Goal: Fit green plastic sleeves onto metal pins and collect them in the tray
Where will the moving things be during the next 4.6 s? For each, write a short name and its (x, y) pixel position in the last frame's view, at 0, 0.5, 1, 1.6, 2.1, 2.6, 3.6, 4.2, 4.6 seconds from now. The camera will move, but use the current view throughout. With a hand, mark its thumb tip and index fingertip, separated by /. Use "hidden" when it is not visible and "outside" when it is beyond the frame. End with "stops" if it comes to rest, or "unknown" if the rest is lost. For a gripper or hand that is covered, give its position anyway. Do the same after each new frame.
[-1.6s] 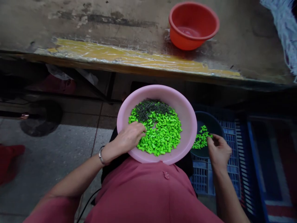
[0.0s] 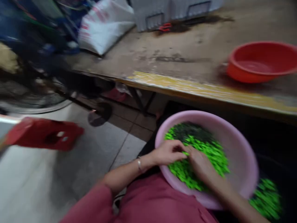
green plastic sleeve: (186, 154) (196, 158) (196, 158) (193, 157) (194, 160) (194, 159) (198, 174) (200, 167) (283, 195)
dark metal pin: hidden (206, 158) (202, 160) (198, 159) (195, 161) hidden hidden hidden hidden
left hand: (189, 158)/(188, 155) (198, 159)/(199, 157) (197, 157)/(196, 157) (198, 154)/(191, 158) (198, 157)/(190, 160) (198, 155)/(190, 158) (196, 171)/(200, 177) (201, 161)/(197, 163) (184, 148)/(183, 150)
right hand: (189, 157)/(183, 157) (211, 163)/(208, 162) (206, 163)/(203, 162) (201, 164)/(195, 162) (197, 163)/(195, 166) (196, 160)/(196, 162) (197, 171)/(202, 176) (202, 169)/(200, 167) (282, 191)/(283, 195)

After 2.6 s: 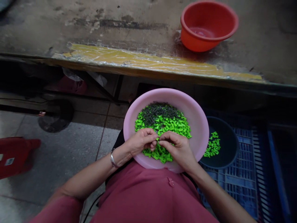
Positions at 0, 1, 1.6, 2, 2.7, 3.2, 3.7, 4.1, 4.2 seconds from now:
green plastic sleeve: (158, 139) (161, 153) (162, 146) (219, 141) hidden hidden hidden hidden hidden
dark metal pin: hidden hidden hidden hidden hidden hidden (168, 136) (172, 132) (173, 130)
left hand: (159, 136)/(155, 139) (159, 152)/(163, 156) (162, 141)/(160, 143) (149, 132)/(149, 133) (147, 140)/(147, 143) (151, 140)/(150, 142) (165, 137)/(164, 134) (163, 136)/(159, 139) (163, 136)/(159, 139)
right hand: (160, 140)/(160, 142) (160, 151)/(165, 153) (163, 148)/(161, 147) (219, 139)/(219, 141) (156, 127)/(156, 128) (159, 132)/(157, 133) (166, 138)/(166, 138) (173, 131)/(174, 131) (173, 131)/(174, 130)

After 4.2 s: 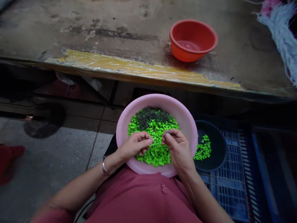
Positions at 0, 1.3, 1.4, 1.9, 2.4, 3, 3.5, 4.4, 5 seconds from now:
green plastic sleeve: (153, 141) (149, 142) (149, 142) (150, 144) (151, 143) (153, 152) (154, 156) (154, 154) (156, 152)
dark metal pin: (164, 134) (151, 142) (152, 142) (152, 143) hidden hidden hidden hidden hidden
left hand: (155, 140)/(152, 143) (152, 142)/(151, 141) (151, 141)/(150, 141) (151, 142)/(149, 143) (152, 141)/(149, 143) (155, 149)/(151, 151) (156, 152)/(153, 154) (158, 151)/(153, 153) (156, 160)/(161, 166)
right hand: (164, 135)/(166, 134) (153, 143)/(148, 144) (154, 143)/(148, 142) (156, 144)/(151, 146) (157, 147)/(150, 146) (153, 152)/(157, 155) (154, 153)/(159, 155) (153, 155)/(159, 153) (159, 159)/(162, 159)

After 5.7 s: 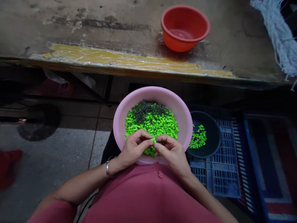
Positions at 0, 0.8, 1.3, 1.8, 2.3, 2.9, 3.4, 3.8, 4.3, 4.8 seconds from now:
green plastic sleeve: hidden hidden hidden hidden hidden (144, 130) (145, 132) (145, 131) (147, 137) (146, 137)
dark metal pin: hidden hidden hidden (150, 127) (154, 129) (152, 130) (147, 133) (145, 133) hidden hidden
left hand: (153, 141)/(152, 139) (134, 136)/(134, 139) (138, 143)/(137, 145) (138, 144)/(136, 149) (143, 134)/(144, 136) (146, 132)/(147, 129) (146, 132)/(145, 131) (146, 131)/(146, 130) (149, 133)/(145, 137) (148, 135)/(144, 138)
right hand: (154, 144)/(156, 142) (205, 133)/(208, 132) (150, 131)/(149, 133) (149, 128)/(150, 129) (154, 129)/(155, 128) (153, 131)/(152, 131) (150, 134)/(146, 135) (148, 135)/(144, 136) (148, 140)/(149, 138) (145, 140)/(149, 141)

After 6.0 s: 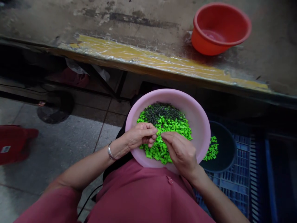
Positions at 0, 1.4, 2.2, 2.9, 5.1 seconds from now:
green plastic sleeve: (158, 133) (165, 143) (164, 143) (168, 149) hidden
left hand: (159, 130)/(153, 134) (164, 144)/(163, 144) (165, 142)/(162, 142) (171, 148)/(165, 149) (158, 158)/(162, 161)
right hand: (166, 140)/(159, 137) (167, 143)/(167, 153) (169, 144)/(166, 147) (167, 150)/(169, 149) (176, 138)/(174, 137)

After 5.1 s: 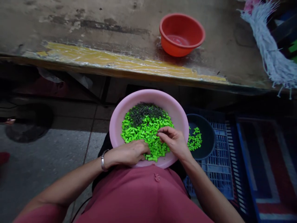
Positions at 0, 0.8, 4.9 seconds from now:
dark metal pin: (157, 134) (158, 140) hidden
left hand: (146, 156)/(150, 158) (150, 137)/(151, 135) unknown
right hand: (158, 133)/(158, 133) (159, 141)/(158, 141) unknown

